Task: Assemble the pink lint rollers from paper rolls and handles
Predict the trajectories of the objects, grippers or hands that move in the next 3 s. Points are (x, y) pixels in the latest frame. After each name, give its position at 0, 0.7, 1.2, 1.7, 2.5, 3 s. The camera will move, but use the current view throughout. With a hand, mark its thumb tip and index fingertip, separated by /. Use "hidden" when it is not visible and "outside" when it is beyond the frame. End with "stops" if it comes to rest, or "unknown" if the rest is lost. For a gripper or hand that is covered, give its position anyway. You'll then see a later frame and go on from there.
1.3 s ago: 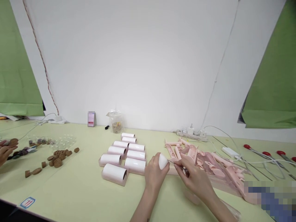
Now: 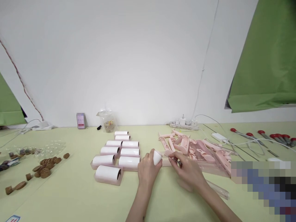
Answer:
white paper roll: (157, 158) (155, 158) (167, 144) (166, 144) (162, 142) (141, 136)
translucent pink roller cover: (166, 162) (166, 162) (166, 162) (166, 162) (163, 148) (142, 141)
translucent pink roller cover: (217, 189) (217, 189) (217, 189) (217, 189) (209, 183) (203, 181)
left hand: (158, 160)/(154, 150) (158, 161)/(153, 154) (172, 147)/(169, 137) (172, 146)/(167, 139) (166, 149)/(164, 139) (147, 135)/(146, 131)
right hand: (172, 158)/(170, 159) (171, 156)/(170, 157) (187, 124)/(186, 125) unknown

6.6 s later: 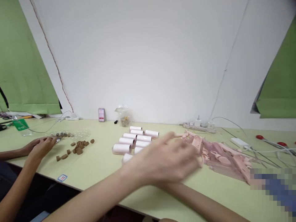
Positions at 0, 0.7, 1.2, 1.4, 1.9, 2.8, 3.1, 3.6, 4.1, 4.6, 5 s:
white paper roll: (128, 159) (179, 163) (186, 170) (200, 158) (198, 163) (187, 169) (177, 157) (181, 163) (190, 163) (168, 162) (166, 154)
translucent pink roller cover: (140, 164) (183, 162) (182, 150) (182, 145) (180, 156) stops
pink roller frame: (166, 139) (166, 139) (166, 139) (166, 139) (166, 139) (166, 139) (166, 139) (166, 139) (166, 139) (165, 138) (173, 135)
left hand: (174, 155)/(179, 152) (177, 148)/(172, 146) (181, 138)/(175, 144) (173, 137)/(169, 134) (179, 161)/(175, 147) (178, 156)/(179, 149) (170, 151)/(169, 140) (179, 165)/(181, 151) (176, 158)/(175, 147) (165, 142)/(164, 145) (161, 138)/(159, 139)
right hand: (142, 168)/(136, 163) (185, 154)/(179, 149) (186, 154)/(182, 159) (198, 145)/(192, 145) (195, 144)/(183, 144) (180, 151)/(178, 168) (191, 143)/(181, 145) (192, 150)/(184, 146) (182, 165)/(187, 140) (166, 133)/(165, 131) (171, 133)/(169, 133)

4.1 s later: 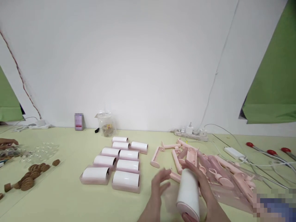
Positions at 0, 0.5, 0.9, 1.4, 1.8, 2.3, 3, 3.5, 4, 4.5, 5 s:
white paper roll: (188, 194) (157, 189) (155, 179) (156, 178) (156, 181) (159, 183) (167, 204) (166, 212) (164, 193) (186, 191) (167, 212)
translucent pink roller cover: (172, 202) (172, 202) (172, 202) (172, 202) (172, 202) (172, 202) (172, 202) (172, 202) (172, 202) (172, 202) (151, 211)
pink roller frame: (156, 156) (155, 154) (164, 150) (171, 177) (165, 179) (169, 183) (178, 212) outside (175, 192) (184, 173) (169, 199)
left hand: (172, 201)/(169, 173) (155, 167)/(155, 165) (150, 161)/(148, 159) (150, 163)/(146, 161) (151, 166)/(145, 162) (171, 177)/(156, 158) outside/(173, 187) outside/(175, 192) (171, 211)/(169, 173) (174, 221)/(161, 177) outside/(163, 203)
right hand: (180, 209)/(185, 165) (156, 149)/(156, 145) (162, 149)/(160, 148) (164, 164)/(160, 169) (162, 170)/(157, 169) (168, 172)/(162, 165) (186, 211)/(183, 212) (188, 215)/(187, 219) (181, 214)/(169, 187) (186, 180)/(180, 165) (172, 211)/(161, 192)

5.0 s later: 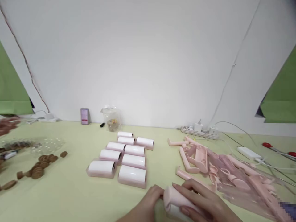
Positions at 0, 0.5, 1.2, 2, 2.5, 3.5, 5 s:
white paper roll: (178, 212) (179, 218) (172, 218) (184, 221) outside (183, 218) outside
translucent pink roller cover: (162, 210) (168, 217) (171, 215) outside outside outside hidden
pink roller frame: (179, 199) (181, 204) (177, 207) (185, 210) (186, 211) (183, 205) (201, 221)
pink roller handle: hidden hidden hidden hidden (193, 198) (183, 187) (195, 200)
left hand: outside/(171, 201) outside/(172, 205) outside/(173, 197) outside/(172, 196) outside/(169, 193) outside/(165, 182) (190, 176)/(199, 199)
right hand: (183, 212)/(170, 190) (187, 219)/(170, 192) outside/(167, 201) (183, 148)/(182, 144) (203, 207)/(205, 208) (200, 151)/(198, 150) (208, 168)/(206, 167)

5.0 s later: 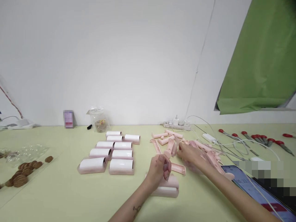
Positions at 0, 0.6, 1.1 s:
pink handle cap with loop: hidden (166, 148) (164, 155)
left hand: (162, 154)/(169, 170) (157, 153)/(169, 171) (155, 151)/(168, 170)
right hand: (181, 152)/(180, 152) (167, 149)/(161, 141) (167, 159)/(171, 148)

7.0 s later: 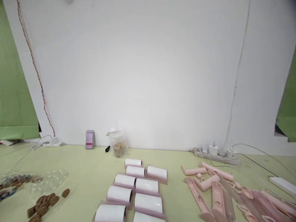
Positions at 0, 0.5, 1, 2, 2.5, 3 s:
pink roller frame: hidden hidden outside (154, 155) stops
pink roller handle: hidden hidden outside (154, 148) stops
pink handle cap with loop: hidden hidden outside (153, 140) (154, 138) (154, 138)
white paper roll in translucent cover: (149, 219) (149, 219) (149, 219) (149, 219) outside outside

